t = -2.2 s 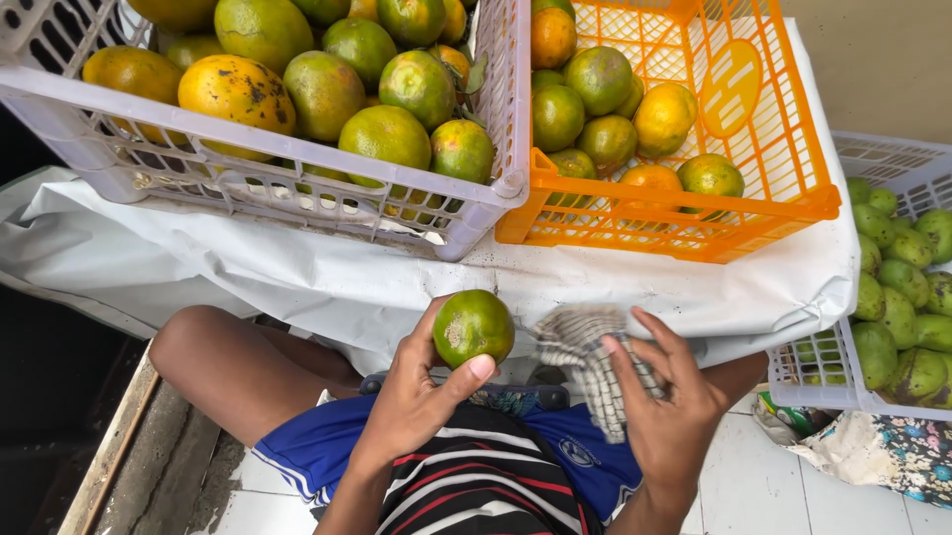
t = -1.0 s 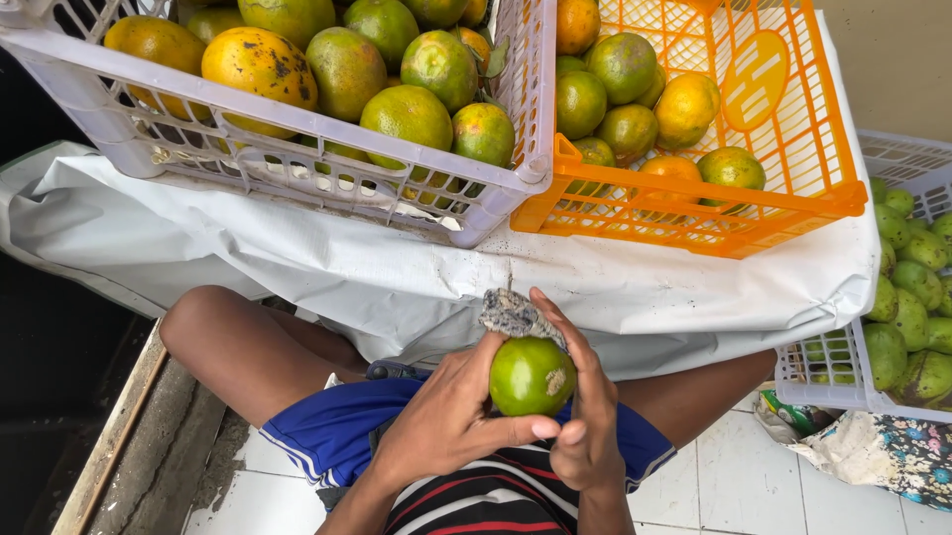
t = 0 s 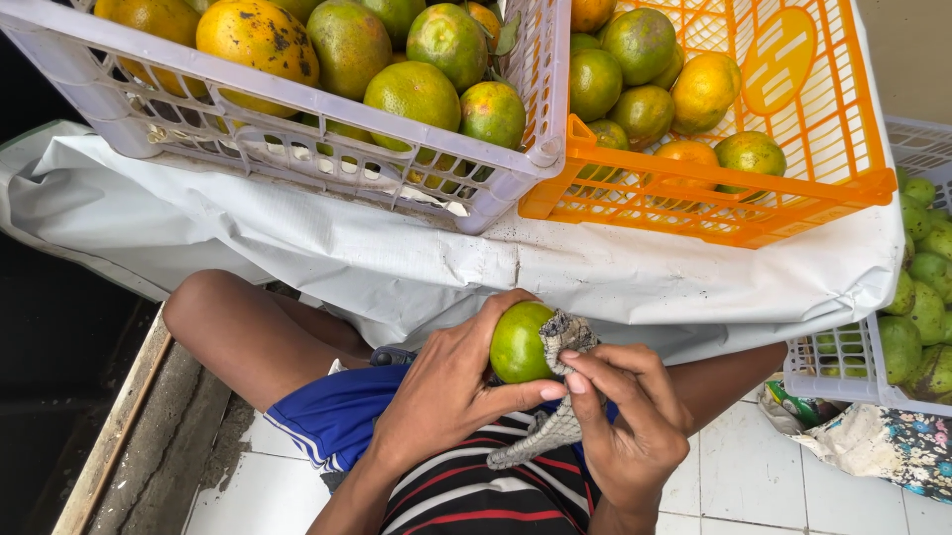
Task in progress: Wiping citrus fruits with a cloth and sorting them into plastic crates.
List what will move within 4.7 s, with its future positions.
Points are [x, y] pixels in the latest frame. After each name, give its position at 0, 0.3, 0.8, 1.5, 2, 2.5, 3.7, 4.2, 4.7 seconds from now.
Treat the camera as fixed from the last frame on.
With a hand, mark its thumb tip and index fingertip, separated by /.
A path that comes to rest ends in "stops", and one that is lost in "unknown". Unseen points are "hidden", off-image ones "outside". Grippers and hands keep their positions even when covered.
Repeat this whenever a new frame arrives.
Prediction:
green citrus with pale scar: [524, 343] [528, 343] [530, 332] [528, 320] [539, 340] [526, 327] [489, 318] [525, 324] [552, 371]
checkered cloth: [565, 357] [570, 349] [599, 330] [611, 307] [585, 291] [597, 303] [600, 317] [604, 314] [558, 314]
left hand: [562, 400]/[530, 303] [566, 395]/[534, 307] [536, 361]/[541, 295] [544, 359]/[534, 277] [548, 388]/[550, 295] [536, 374]/[540, 283] [488, 350]/[512, 269] [529, 340]/[538, 290] [559, 378]/[552, 328]
right hand: [566, 372]/[575, 354] [571, 372]/[580, 351] [651, 331]/[653, 314] [653, 311]/[655, 293] [631, 314]/[630, 295] [645, 322]/[637, 305] [653, 318]/[639, 294] [627, 354]/[620, 332] [594, 432]/[565, 327]

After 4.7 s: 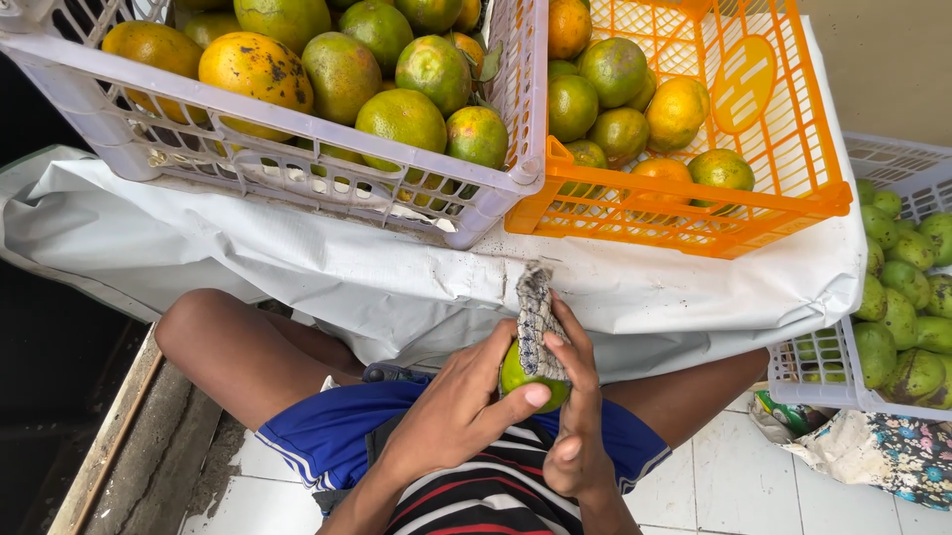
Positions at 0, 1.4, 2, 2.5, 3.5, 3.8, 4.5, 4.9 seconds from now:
green citrus with pale scar: [534, 377] [525, 329] [521, 329] [540, 342] [518, 341] [518, 339] [514, 346] [537, 387]
checkered cloth: [537, 322] [561, 321] [544, 308] [539, 294] [543, 313] [549, 306] [549, 332] [541, 331]
left hand: [540, 384]/[534, 337] [536, 384]/[511, 283] [541, 382]/[501, 284] [551, 391]/[526, 304] [534, 389]/[513, 298] [536, 389]/[509, 301] [527, 398]/[515, 308] [533, 431]/[529, 339]
right hand: [573, 433]/[545, 335] [588, 417]/[575, 328] [583, 411]/[569, 319] [595, 380]/[572, 298] [554, 412]/[552, 325] [561, 412]/[561, 323] [521, 440]/[536, 344] [595, 416]/[532, 339]

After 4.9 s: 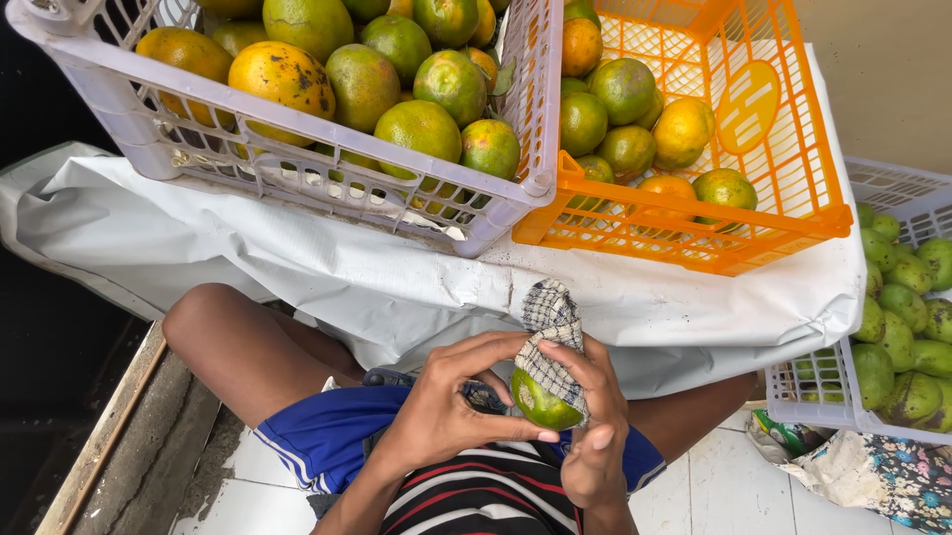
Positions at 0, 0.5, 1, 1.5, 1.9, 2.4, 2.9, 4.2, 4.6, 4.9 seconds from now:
green citrus with pale scar: [546, 394] [558, 384] [567, 398] [561, 419] [555, 389] [570, 375] [601, 360] [664, 171] [648, 211] [648, 211]
checkered cloth: [552, 339] [575, 323] [516, 386] [508, 392] [506, 415] [595, 327] [648, 347] [765, 206] [771, 215] [798, 209]
left hand: [542, 438]/[539, 346] [557, 437]/[559, 345] [552, 457]/[574, 373] [539, 470]/[567, 384] [547, 448]/[561, 353] [571, 423]/[570, 332] [613, 423]/[607, 319] [687, 184]/[699, 150] outside outside
right hand: [605, 423]/[542, 346] [617, 412]/[594, 333] [607, 360]/[547, 350] [590, 345]/[529, 366] [597, 358]/[533, 346] [642, 405]/[598, 327] [664, 396]/[656, 348] [831, 77]/[807, 74] [823, 83]/[798, 81] [854, 76]/[852, 48]

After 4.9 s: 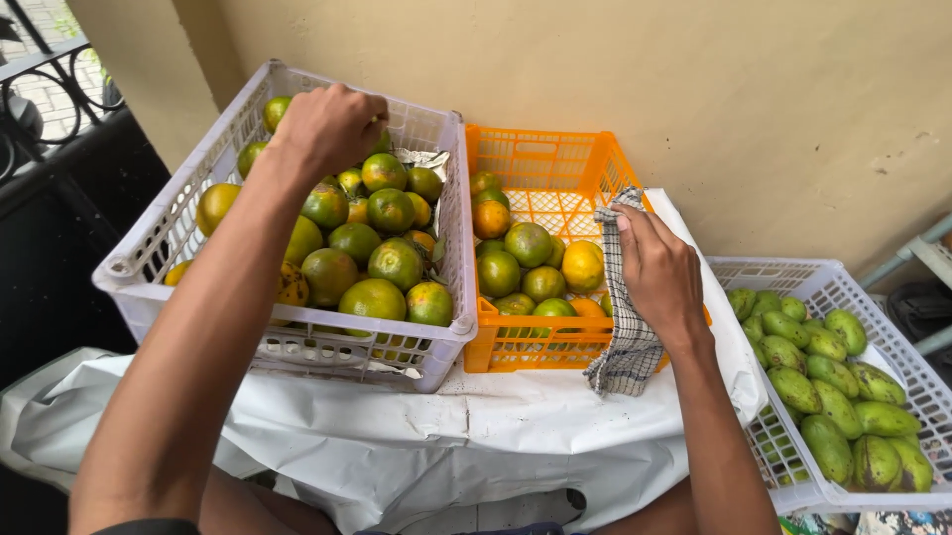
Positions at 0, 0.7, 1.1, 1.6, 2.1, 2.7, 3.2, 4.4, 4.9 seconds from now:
checkered cloth: [628, 309] [502, 222] [505, 246] [506, 247] [507, 247] [516, 258] [508, 251] [509, 248] [498, 224]
yellow-green citrus: [390, 210] [390, 210] [391, 212] [413, 131] [398, 71] [438, 97] [418, 76] [408, 87] [451, 121]
left hand: [372, 115]/[374, 126] [394, 183]/[392, 160] [409, 229]/[390, 194] [413, 164]/[413, 103] [420, 103]/[396, 27] [484, 131]/[433, 38] [442, 106]/[423, 25] [436, 125]/[400, 55] [451, 149]/[456, 80]
right hand: [623, 225]/[620, 208] [468, 124]/[459, 97] [468, 165]/[460, 138] [475, 166]/[467, 142] [478, 169]/[469, 141] [484, 177]/[475, 149] [481, 176]/[472, 149] [485, 170]/[476, 139] [483, 160]/[487, 105]

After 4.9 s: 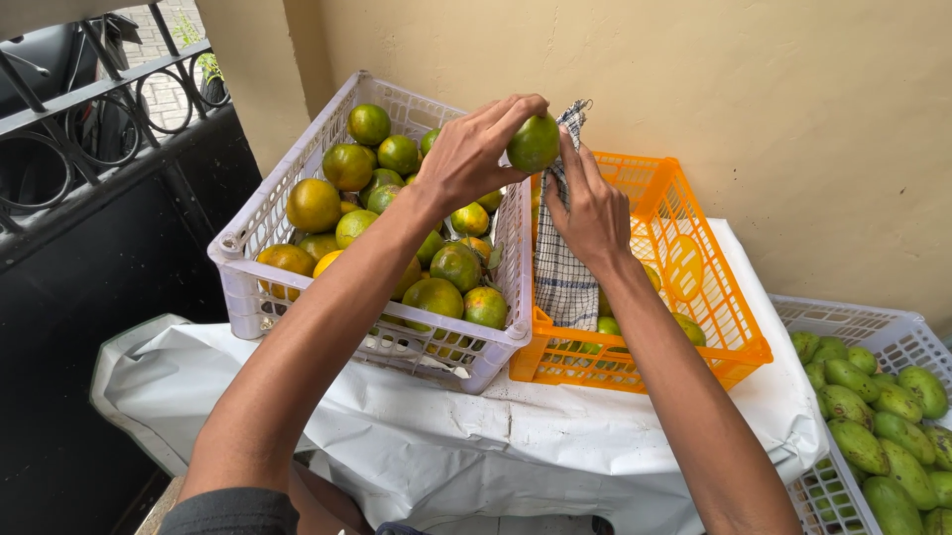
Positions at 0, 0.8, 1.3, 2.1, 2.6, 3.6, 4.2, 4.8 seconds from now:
checkered cloth: [564, 241] [565, 253] [568, 259] [653, 245] [614, 315] [534, 458] [533, 459] [545, 468]
yellow-green citrus: [533, 141] [480, 75] [500, 94] [584, 148] [562, 392] [529, 507] [537, 506] [514, 492]
left hand: [527, 166]/[543, 103] [450, 46]/[505, 88] [534, 110]/[473, 73] [600, 190]/[578, 80] [577, 444]/[563, 340] outside/[519, 451] outside/[527, 478] outside/[524, 452]
right hand: [555, 178]/[567, 127] [554, 189]/[556, 142] [554, 189]/[553, 146] [692, 180]/[689, 182] unknown

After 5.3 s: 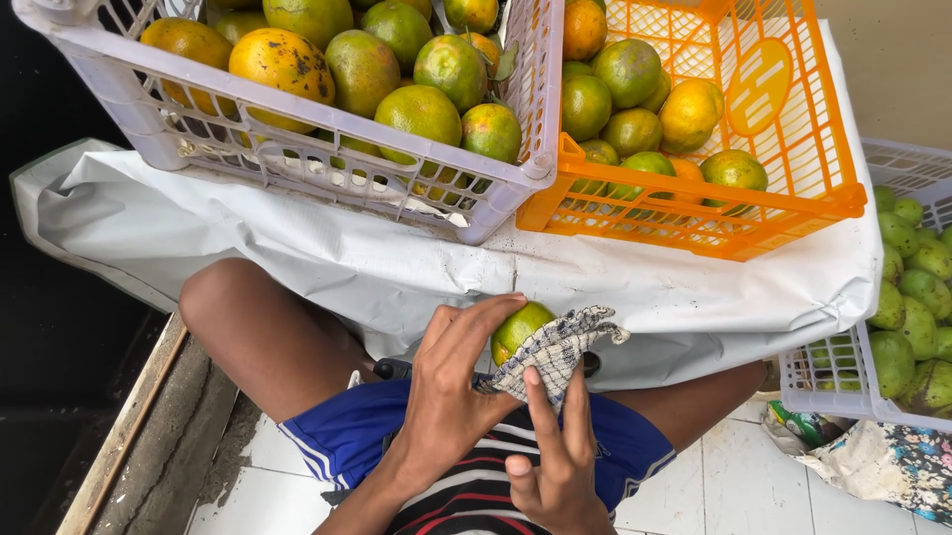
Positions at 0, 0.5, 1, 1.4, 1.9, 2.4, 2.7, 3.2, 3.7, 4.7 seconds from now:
checkered cloth: [553, 354] [558, 337] [564, 325] [566, 367] [546, 360] [544, 334] [535, 345] [533, 362] [524, 430] [549, 397]
yellow-green citrus: [522, 336] [520, 343] [553, 396] [533, 357] [518, 338] [533, 377] [520, 359] [501, 333] [530, 384] [495, 379]
left hand: [524, 391]/[522, 304] [545, 400]/[518, 306] [562, 450]/[539, 348] [542, 429]/[535, 322] [538, 406]/[518, 300] [543, 419]/[529, 329] [534, 408]/[524, 323] [520, 400]/[496, 298] [519, 451]/[545, 353] [502, 444]/[505, 326]
right hand: [524, 452]/[527, 374] [554, 447]/[556, 361] [613, 436]/[570, 351] [577, 486]/[583, 378] [567, 488]/[566, 370] [578, 438]/[555, 344] [525, 453]/[512, 365] [553, 471]/[542, 392] [542, 446]/[581, 392] [556, 390]/[553, 368]

